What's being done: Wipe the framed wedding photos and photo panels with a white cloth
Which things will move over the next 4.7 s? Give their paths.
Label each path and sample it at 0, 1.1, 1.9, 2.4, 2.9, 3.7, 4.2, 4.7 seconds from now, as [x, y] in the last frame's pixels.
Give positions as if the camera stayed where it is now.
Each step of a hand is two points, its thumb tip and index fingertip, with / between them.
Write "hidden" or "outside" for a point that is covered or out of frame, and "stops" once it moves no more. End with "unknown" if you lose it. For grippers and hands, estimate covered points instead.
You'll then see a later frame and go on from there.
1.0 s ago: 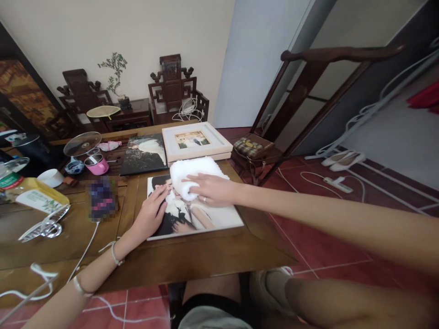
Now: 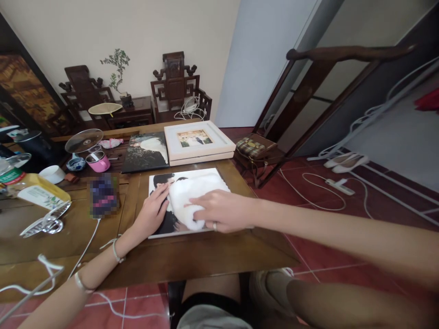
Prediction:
white folded cloth: [198, 198] [207, 209] [193, 225] [214, 185] [173, 177] [218, 183] [193, 194] [233, 129]
white wedding photo panel with yellow stand: [189, 201] [189, 199] [193, 195] [194, 203] [193, 204] [191, 203] [197, 201] [192, 151]
left hand: [168, 201]/[174, 188] [168, 201]/[173, 188] [159, 189]/[162, 177] [170, 204]/[176, 190] [170, 203]/[176, 194] [156, 187]/[152, 177] [133, 182]/[134, 175] [148, 182]/[150, 177]
right hand: [205, 221]/[197, 220] [211, 244]/[199, 244] [200, 259]/[190, 258] [201, 190]/[195, 192] [165, 185]/[162, 190] [218, 203]/[206, 198] [182, 224]/[170, 217] [204, 141]/[206, 138]

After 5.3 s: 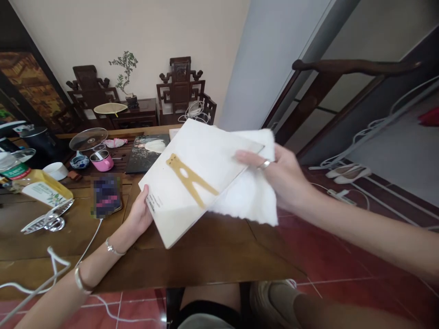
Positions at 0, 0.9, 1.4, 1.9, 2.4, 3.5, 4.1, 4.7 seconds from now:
white folded cloth: [247, 183] [222, 190] [218, 183] [241, 221] [224, 189] [221, 199] [209, 205] [197, 188]
white wedding photo panel with yellow stand: [195, 178] [195, 216] [198, 215] stops
left hand: [150, 183]/[159, 182] [161, 187]/[162, 191] [173, 207]/[164, 192] [174, 207]/[172, 191] [178, 212]/[175, 193] [176, 208]/[174, 191] [170, 204]/[172, 188] [167, 207]/[170, 190]
right hand: [235, 154]/[240, 145] [226, 210]/[218, 214] [226, 197]/[207, 202] [247, 246]/[226, 248] [235, 206]/[210, 207] [233, 225]/[215, 226] [211, 237]/[191, 229] [200, 210]/[183, 207]

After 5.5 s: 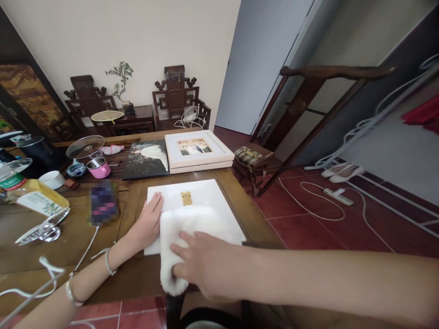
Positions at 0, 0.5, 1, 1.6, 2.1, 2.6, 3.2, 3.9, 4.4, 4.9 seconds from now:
white folded cloth: [192, 242] [188, 192] [185, 241] [187, 182] [221, 183] [221, 231] [211, 206] [227, 217] [221, 211] [212, 186]
white wedding photo panel with yellow stand: [192, 210] [192, 217] [192, 211] [196, 219] [195, 215] [191, 213] [189, 210] [192, 212] [194, 212] hidden
left hand: [160, 214]/[165, 197] [161, 212]/[165, 197] [160, 214]/[164, 196] [172, 213]/[176, 202] [169, 213]/[171, 198] [170, 213]/[173, 197] [167, 210]/[169, 195] [172, 213]/[174, 197] [172, 213]/[175, 198] unknown
right hand: [193, 282]/[184, 276] [187, 214]/[172, 208] [181, 283]/[175, 276] [185, 198]/[170, 194] [226, 200]/[205, 196] [240, 264]/[235, 268] [222, 229]/[202, 232] [213, 239]/[211, 241] [212, 226]/[203, 226] [221, 205]/[200, 204]

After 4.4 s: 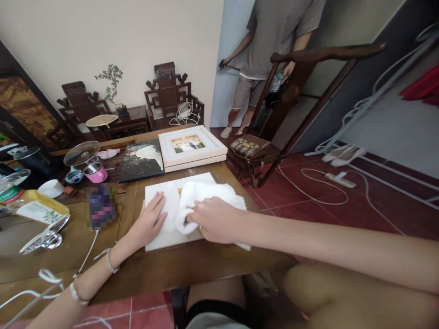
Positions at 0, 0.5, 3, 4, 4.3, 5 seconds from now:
white folded cloth: [210, 207] [203, 183] [218, 210] [192, 201] [187, 189] [185, 192]
right hand: [202, 222]/[194, 223] [212, 201]/[192, 201] [239, 222]/[220, 234] [192, 230]/[175, 225] [186, 211]/[172, 208] [183, 216]/[170, 210]

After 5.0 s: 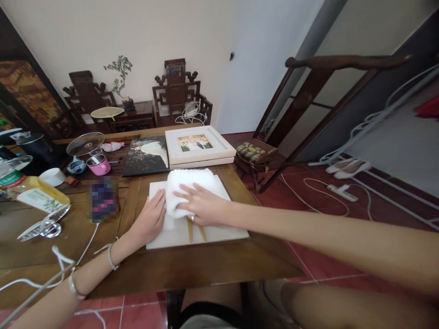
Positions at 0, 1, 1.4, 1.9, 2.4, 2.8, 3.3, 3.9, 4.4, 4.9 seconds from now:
white folded cloth: [193, 191] [193, 190] [163, 185] [199, 183] [228, 204] [225, 205] [218, 183] [220, 195] [215, 187] [230, 228]
right hand: [190, 216]/[176, 208] [191, 204]/[180, 206] [157, 192]/[150, 199] [195, 190]/[183, 192] [235, 232]/[227, 233] [235, 234]/[227, 235] [220, 205]/[209, 204] [222, 222]/[211, 220] [218, 211]/[212, 211] [251, 265]/[254, 271]

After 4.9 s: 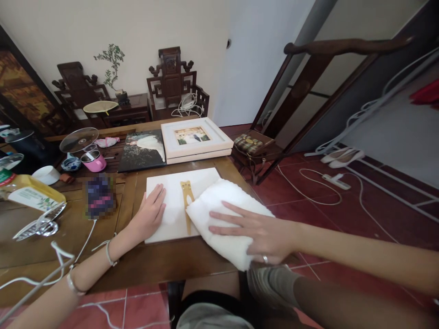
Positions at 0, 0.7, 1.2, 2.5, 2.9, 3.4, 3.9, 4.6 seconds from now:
white folded cloth: [228, 219] [214, 179] [224, 206] [195, 183] [185, 182] [186, 220] [184, 177] [211, 171]
right hand: [248, 255]/[251, 260] [208, 198]/[200, 196] [223, 236]/[216, 237] [187, 205]/[177, 200] [176, 206]/[167, 198] [198, 256]/[185, 254] [166, 181]/[168, 187] [201, 180]/[198, 181]

